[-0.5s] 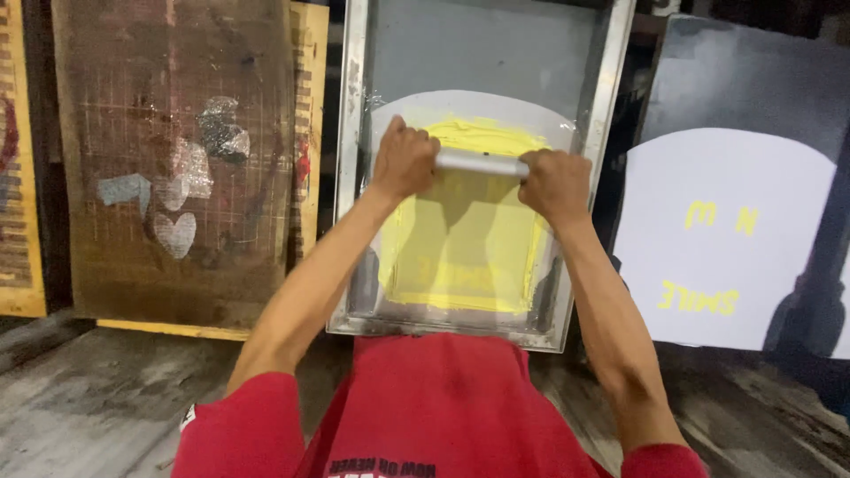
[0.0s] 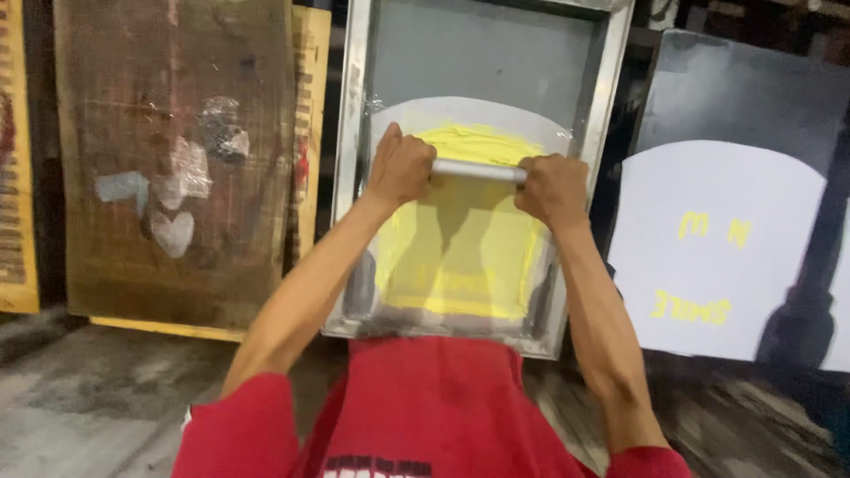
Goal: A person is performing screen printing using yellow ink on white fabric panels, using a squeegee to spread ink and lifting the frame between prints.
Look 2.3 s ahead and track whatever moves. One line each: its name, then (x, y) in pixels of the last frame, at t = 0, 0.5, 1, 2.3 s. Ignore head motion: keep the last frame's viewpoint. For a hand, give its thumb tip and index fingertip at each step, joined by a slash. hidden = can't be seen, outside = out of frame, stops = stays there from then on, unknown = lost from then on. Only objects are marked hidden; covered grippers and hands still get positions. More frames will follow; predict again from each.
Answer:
aluminum squeegee with red blade: (478, 171) (477, 233) (451, 328) (459, 376)
metal screen printing frame with yellow ink: (470, 169) (470, 169) (470, 169) (468, 208)
left hand: (425, 173)/(427, 171) (417, 229)/(418, 226) (407, 342)/(414, 328) (334, 290)/(314, 281)
right hand: (523, 189)/(524, 176) (515, 259)/(528, 241) (489, 350)/(490, 324) (587, 322)/(579, 345)

